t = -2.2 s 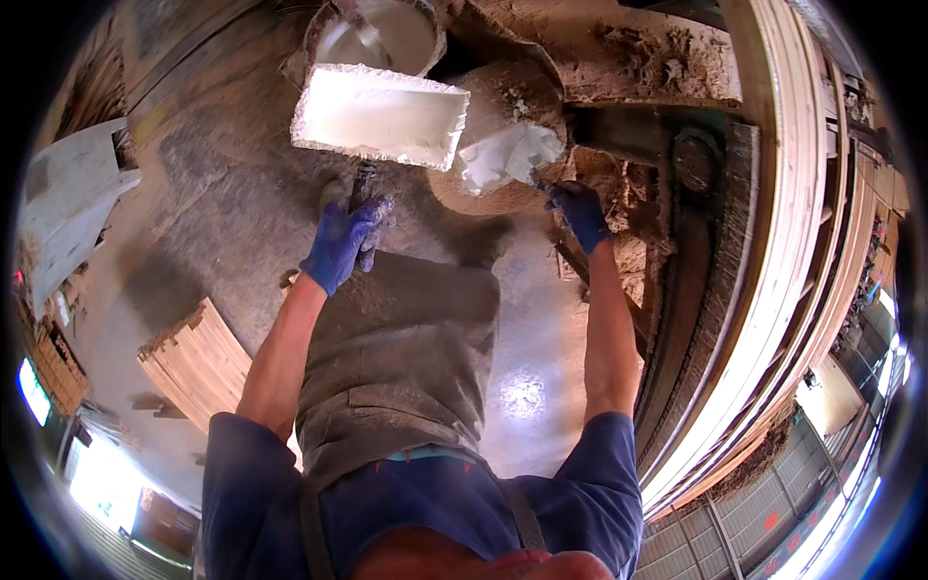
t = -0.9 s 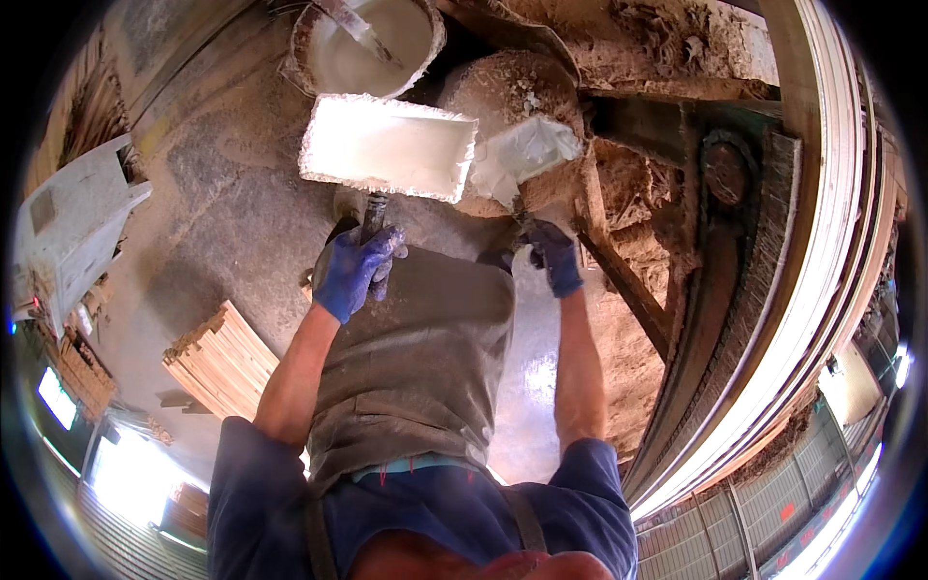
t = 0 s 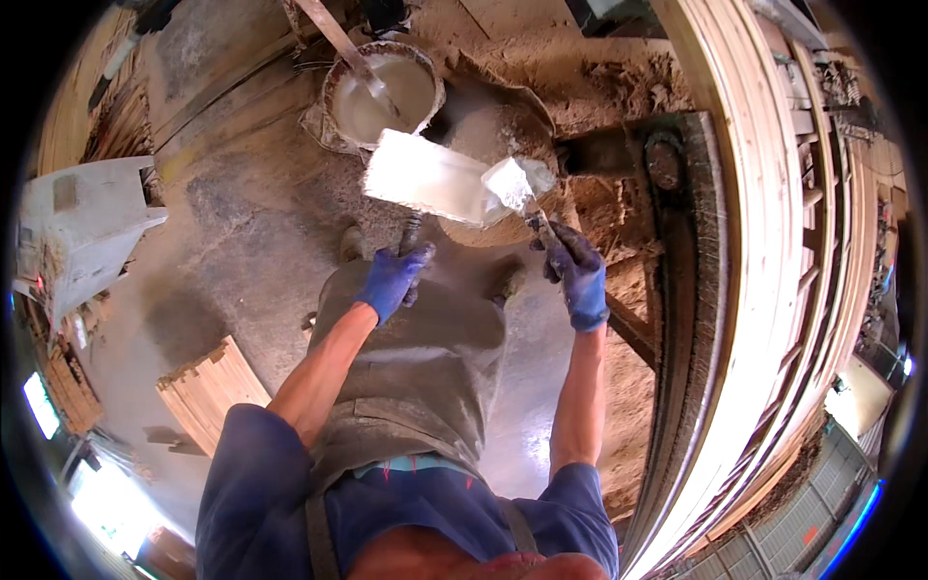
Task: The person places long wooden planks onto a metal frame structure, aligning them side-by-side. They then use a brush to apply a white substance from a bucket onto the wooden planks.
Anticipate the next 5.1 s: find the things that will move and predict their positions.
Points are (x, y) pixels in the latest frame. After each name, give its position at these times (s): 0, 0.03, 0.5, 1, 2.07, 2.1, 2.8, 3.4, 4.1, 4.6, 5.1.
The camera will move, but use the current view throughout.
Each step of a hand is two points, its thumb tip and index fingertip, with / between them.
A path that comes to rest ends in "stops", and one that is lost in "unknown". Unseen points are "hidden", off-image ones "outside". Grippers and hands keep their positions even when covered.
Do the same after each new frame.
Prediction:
teal glue applicator hopper with handle: (429, 180) (437, 179) (434, 152) (389, 153) (453, 164) (446, 158) (370, 179) (390, 184) (396, 143) (386, 172) (397, 192)
glue-covered putty scraper: (522, 200) (521, 201) (584, 251) (502, 194) (521, 266) (538, 258) (528, 204) (527, 187) (547, 185) (517, 204) (528, 194)
left hand: (430, 249)/(427, 266) (433, 249)/(430, 267) (436, 223)/(433, 246) (392, 230)/(396, 239) (442, 235)/(447, 244) (438, 231)/(444, 240) (375, 246)/(379, 261) (390, 247)/(389, 264) (399, 210)/(401, 225) (387, 238)/(388, 253) (403, 255)/(404, 271)
right hand: (552, 245)/(546, 230) (554, 249)/(550, 232) (583, 271)/(576, 246) (500, 195)/(521, 194) (572, 293)/(557, 294) (585, 289)/(570, 289) (535, 213)/(540, 213) (540, 207)/(545, 198) (558, 203)/(563, 199) (525, 219)/(530, 215) (522, 193)/(540, 190)

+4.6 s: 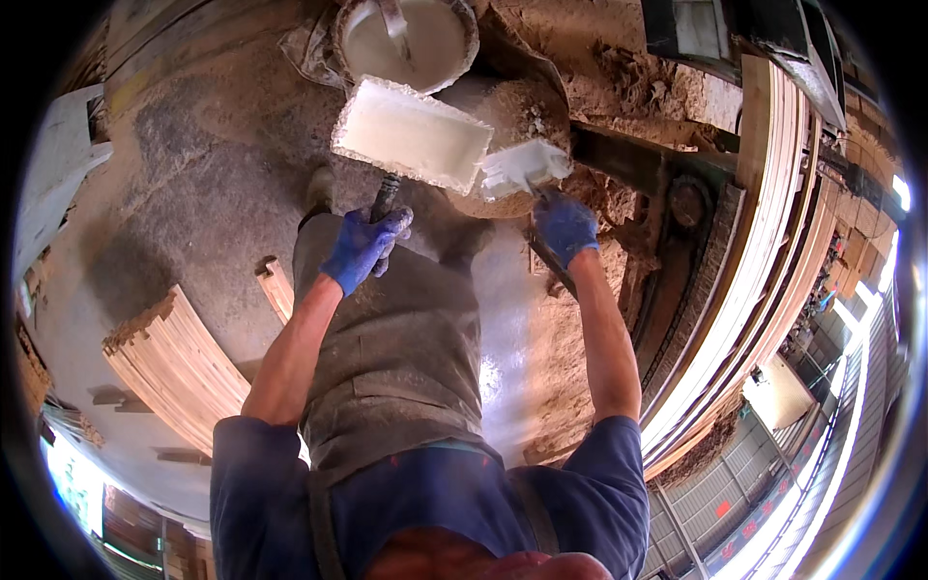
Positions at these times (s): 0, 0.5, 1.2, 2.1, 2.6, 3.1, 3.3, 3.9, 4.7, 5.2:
teal glue applicator hopper with handle: (412, 138) (421, 163) (463, 161) (441, 188) (431, 127) (413, 147) (434, 131) (374, 146) (806, 362) (735, 366)
glue-covered putty scraper: (531, 188) (538, 176) (518, 257) (537, 208) (572, 198) (529, 193) (494, 209) (485, 169) hidden hidden
left hand: (406, 214)/(403, 229) (420, 234)/(418, 250) (438, 236)/(442, 240) (462, 265)/(461, 269) (452, 212)/(453, 221) (435, 223)/(435, 234) (451, 212)/(449, 221) (395, 226)/(396, 238) (730, 399)/(731, 382) (773, 223)/(785, 199)
right hand: (537, 207)/(539, 201) (535, 176)/(548, 173) (559, 297)/(544, 286) (575, 247)/(564, 246) (577, 240)/(570, 235) (533, 223)/(535, 196) (526, 272)/(524, 243) (509, 158)/(498, 158) (773, 384)/(769, 377) (719, 386)/(719, 379)

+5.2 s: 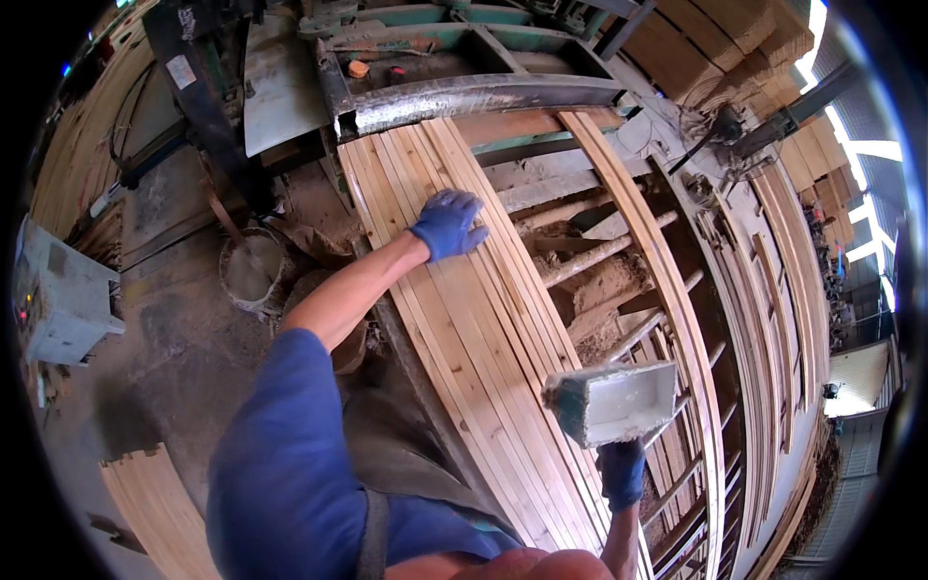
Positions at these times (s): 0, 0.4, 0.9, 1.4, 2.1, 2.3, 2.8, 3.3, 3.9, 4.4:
teal glue applicator hopper with handle: (613, 403) (574, 311) (479, 104) (536, 240) (541, 280) (516, 206) (520, 237) (435, 136) (485, 241) (418, 158)
left hand: (482, 231)/(480, 202) (421, 195)/(424, 183) (397, 207)/(411, 208) (403, 216)/(418, 217) (405, 212)/(420, 213) (406, 210)/(420, 210) (408, 202)/(423, 202) (408, 201)/(423, 200) (350, 187)/(392, 185) (346, 185)/(394, 186)
right hand: (602, 440)/(602, 432) (568, 340)/(570, 335) (478, 135)/(487, 147) (547, 269)/(537, 259) (542, 303)/(535, 291) (521, 241)/(510, 230) (525, 277)/(518, 266) (439, 167)/(443, 173) (493, 275)/(486, 262) (425, 199)/(420, 192)

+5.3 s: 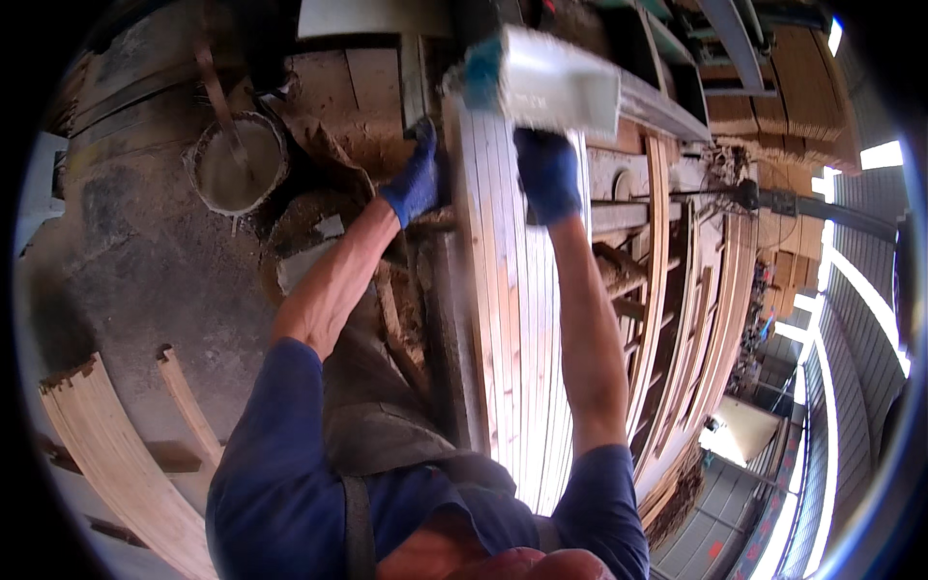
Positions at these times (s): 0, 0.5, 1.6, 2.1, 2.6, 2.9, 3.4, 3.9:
teal glue applicator hopper with handle: (539, 84) (525, 377) (591, 260) (587, 438) (534, 552) outside outside (532, 570)
long wooden plank: hidden hidden (517, 313) (517, 313) (517, 313) (549, 516) (540, 523) (557, 503)
left hand: (427, 122)/(477, 148) (406, 116)/(444, 137) (374, 304)/(377, 279) (473, 518)/(475, 504) (533, 551)/(537, 544) (559, 528)/(568, 513) (547, 541)/(544, 527) (534, 555)/(551, 536)
right hand: (526, 149)/(519, 146) (517, 412)/(512, 402) (604, 284)/(604, 264) (570, 460)/(570, 449) (526, 565)/(527, 562) outside outside (522, 578)/(526, 573)

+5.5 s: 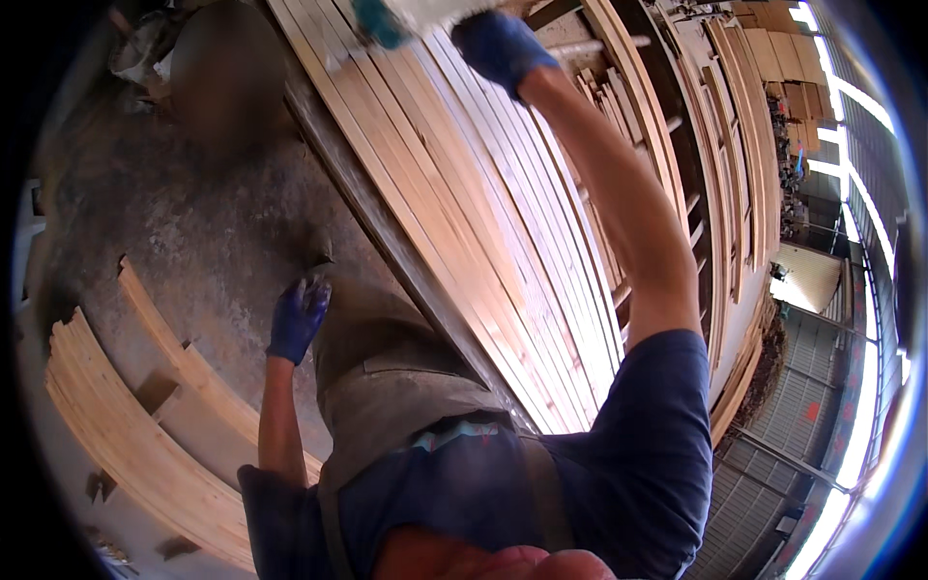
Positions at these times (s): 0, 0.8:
teal glue applicator hopper with handle: (406, 14) (579, 378)
left hand: (324, 295)/(314, 284) (317, 365)/(322, 370)
right hand: (464, 34)/(460, 31) (583, 404)/(581, 395)

